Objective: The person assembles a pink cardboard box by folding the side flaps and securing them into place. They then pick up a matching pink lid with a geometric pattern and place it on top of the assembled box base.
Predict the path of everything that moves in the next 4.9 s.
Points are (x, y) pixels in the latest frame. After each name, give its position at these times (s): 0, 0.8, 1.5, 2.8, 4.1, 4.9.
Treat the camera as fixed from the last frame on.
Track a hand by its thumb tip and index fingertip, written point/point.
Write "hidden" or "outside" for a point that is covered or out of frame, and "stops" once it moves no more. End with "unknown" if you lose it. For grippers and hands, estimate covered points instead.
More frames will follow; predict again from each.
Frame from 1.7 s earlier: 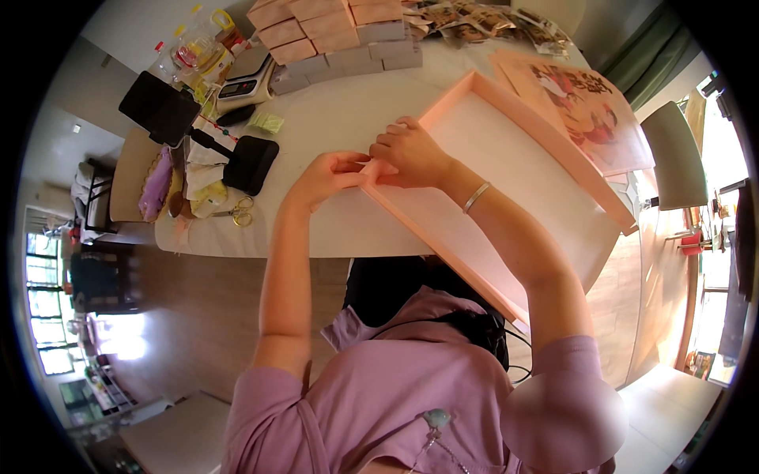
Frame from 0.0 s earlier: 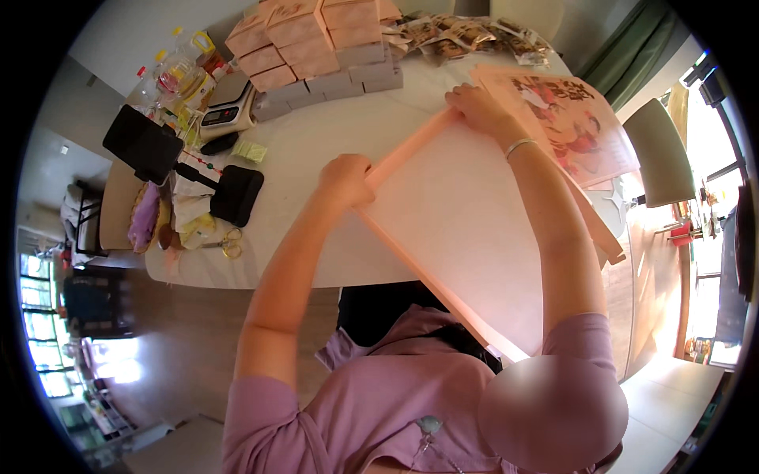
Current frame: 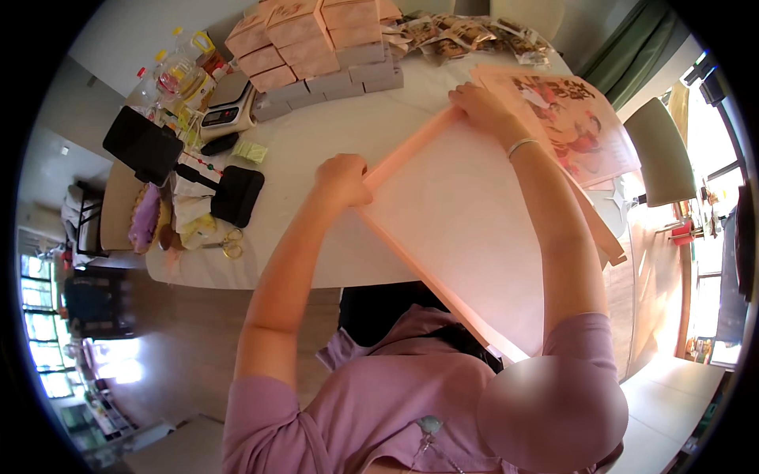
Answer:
pink cardboard box tray: (480, 225) (480, 221) (500, 195) (497, 176) (486, 168) (490, 161)
left hand: (357, 192)/(359, 181) (363, 170)/(337, 138) (434, 174)/(413, 138) (438, 230)/(429, 216) (508, 281)/(530, 268) (425, 234)/(444, 214)
right hand: (465, 110)/(454, 104) (542, 154)/(547, 130) (582, 213)/(588, 210) (579, 260)/(575, 259) (577, 268)/(575, 268) (528, 205)/(528, 203)

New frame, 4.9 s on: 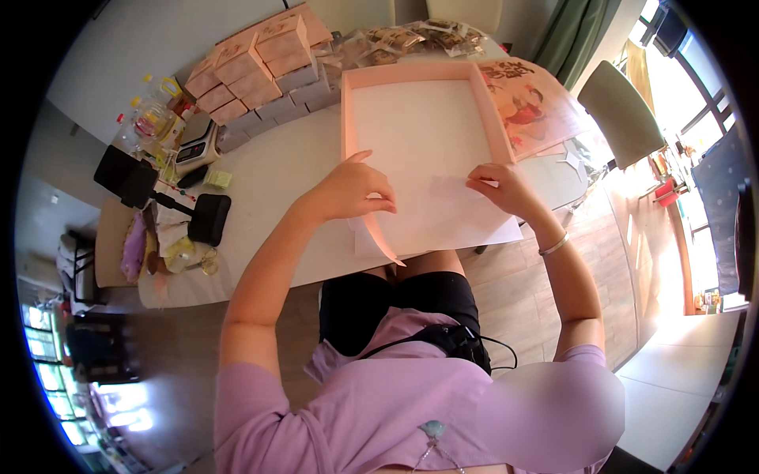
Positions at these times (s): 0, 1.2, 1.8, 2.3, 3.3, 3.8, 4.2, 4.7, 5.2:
pink cardboard box tray: (423, 148) (425, 140) (427, 138) (425, 138) (425, 138) (428, 134) stops
left hand: (373, 226)/(388, 205) (411, 185)/(425, 184) (416, 181)/(424, 177) (353, 179)/(378, 167) (442, 192)/(442, 174) (436, 182)/(441, 176) (435, 184)/(442, 182) (435, 189)/(438, 182) (472, 235)/(472, 232)
right hand: (471, 182)/(473, 181) (469, 195)/(467, 192) (468, 171)/(469, 170) (473, 182)/(479, 173) (472, 173)/(482, 174) (464, 237)/(475, 219) (497, 226)/(494, 220) (524, 184)/(515, 164) (519, 184)/(510, 166)

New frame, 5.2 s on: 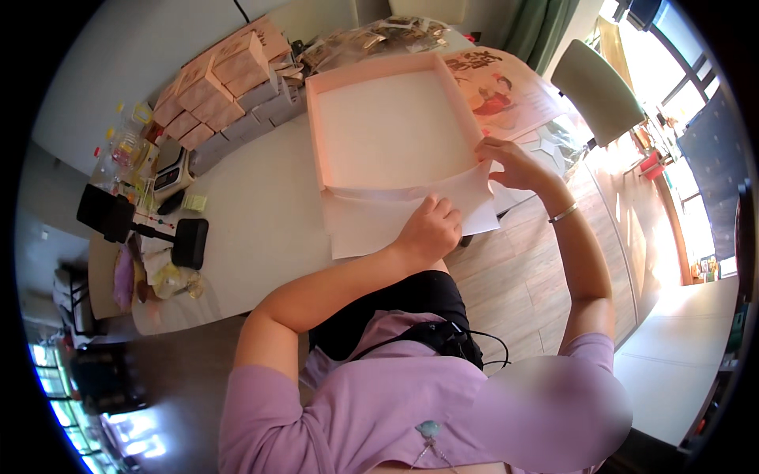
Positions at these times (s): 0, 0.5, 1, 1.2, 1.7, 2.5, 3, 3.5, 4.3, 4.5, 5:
pink cardboard box tray: (395, 134) (390, 134) (392, 153) (393, 178) (386, 204) (372, 198) (370, 192) (366, 172) (368, 160) stops
left hand: (446, 233)/(446, 229) (433, 187)/(427, 183) (332, 259)/(305, 239) (297, 265)/(284, 241) (329, 292)/(330, 260) (317, 292)/(310, 273) (322, 292)/(315, 266) (314, 249)/(303, 251) (365, 231)/(354, 201) (370, 232)/(354, 196) (383, 236)/(381, 209)
right hand: (491, 175)/(480, 158) (487, 181)/(476, 169) (490, 206)/(486, 194) (501, 231)/(493, 218) (508, 253)/(497, 233) (493, 252)/(483, 237) (481, 247)/(478, 235) (467, 217)/(475, 216) (451, 213)/(446, 190) (413, 235)/(400, 207) (406, 235)/(393, 210)

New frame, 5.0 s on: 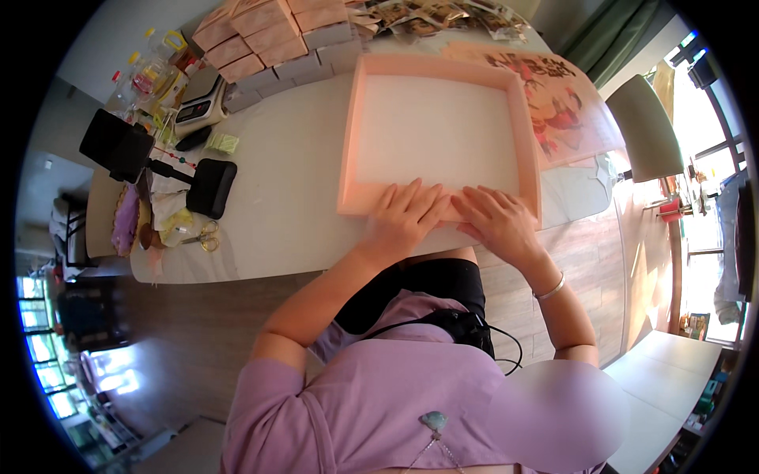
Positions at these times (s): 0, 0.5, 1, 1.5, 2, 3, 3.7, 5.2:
pink cardboard box tray: (440, 137) (431, 142) (424, 144) (422, 142) (424, 143) (424, 143) (428, 159) (432, 143)
left hand: (438, 221)/(445, 193) (435, 231)/(435, 196) (431, 243)/(417, 194) (434, 249)/(418, 199) (429, 256)/(421, 213) (433, 248)/(429, 200) (412, 262)/(419, 230) (407, 234)/(405, 204)
right hand: (462, 226)/(458, 198) (443, 218)/(444, 195) (426, 230)/(415, 215) (422, 182)/(412, 209) (422, 199)/(405, 221) (427, 231)/(414, 236) (426, 239)/(428, 247) (448, 240)/(447, 215)

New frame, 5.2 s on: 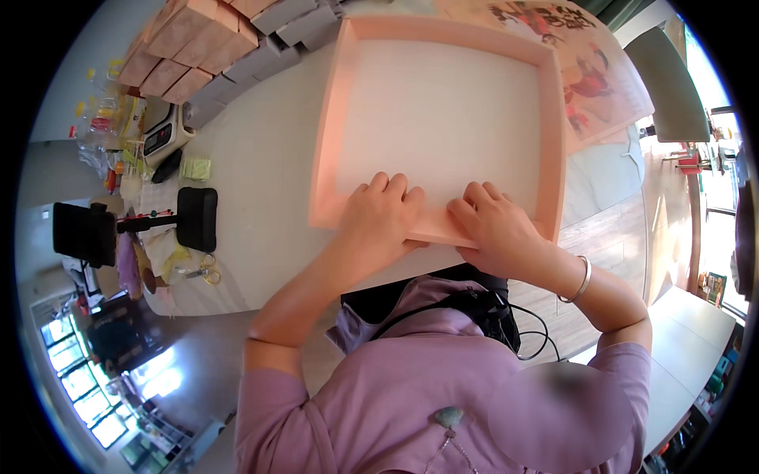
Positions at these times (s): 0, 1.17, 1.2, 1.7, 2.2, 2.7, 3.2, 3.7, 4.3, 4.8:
pink cardboard box tray: (438, 128) (435, 127) (436, 128) (443, 135) (435, 132) (444, 140) (439, 144) (453, 151) (468, 154) (462, 159)
left hand: (418, 240)/(413, 208) (422, 237)/(408, 208) (422, 238)/(408, 210) (426, 242)/(409, 219) (424, 238)/(401, 218) (442, 246)/(424, 232) (419, 250)/(410, 242) (404, 270)/(404, 264) (435, 274)/(422, 274) (435, 290)/(423, 276)
right hand: (465, 243)/(463, 216) (451, 237)/(462, 215) (452, 239)/(461, 217) (511, 244)/(518, 225) (500, 246)/(513, 220) (475, 244)/(484, 232) (520, 242)/(518, 237) (566, 216)/(560, 217) (459, 265)/(456, 263) (468, 270)/(468, 268)

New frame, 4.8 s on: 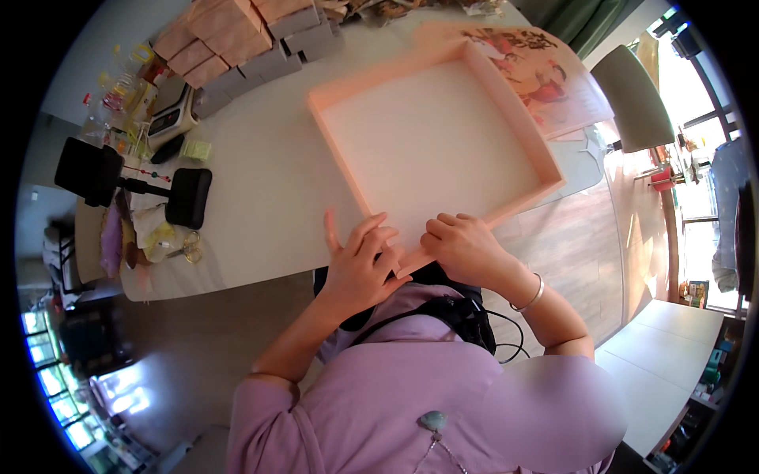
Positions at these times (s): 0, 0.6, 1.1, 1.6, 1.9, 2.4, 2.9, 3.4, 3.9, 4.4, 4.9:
pink cardboard box tray: (429, 149) (423, 157) (420, 159) (426, 153) (426, 168) (384, 172) (374, 169) (358, 167) (346, 161) (340, 158) (322, 165)
flat pink illustrated cardboard lid sheet: (540, 78) (540, 78) (540, 78) (540, 78) (540, 78) (540, 78) (540, 78) (540, 78) (540, 78) (530, 80) (522, 94)
left hand: (407, 271)/(395, 252) (402, 267)/(388, 258) (397, 266)/(388, 263) (395, 267)/(392, 266) (401, 300)/(408, 280) (360, 252)/(341, 219) (283, 217)/(264, 190) (271, 219)/(246, 187) (431, 125)/(402, 108) (428, 118)/(399, 95) (417, 115)/(405, 118)
right hand: (438, 253)/(437, 249) (425, 270)/(426, 267) (457, 255)/(460, 252) (463, 242)/(465, 239) (495, 242)/(494, 241) (490, 170)/(483, 166) (457, 158)/(472, 126) (448, 157)/(452, 124) (426, 150)/(430, 127) (541, 152)/(535, 115) (512, 160)/(501, 130)

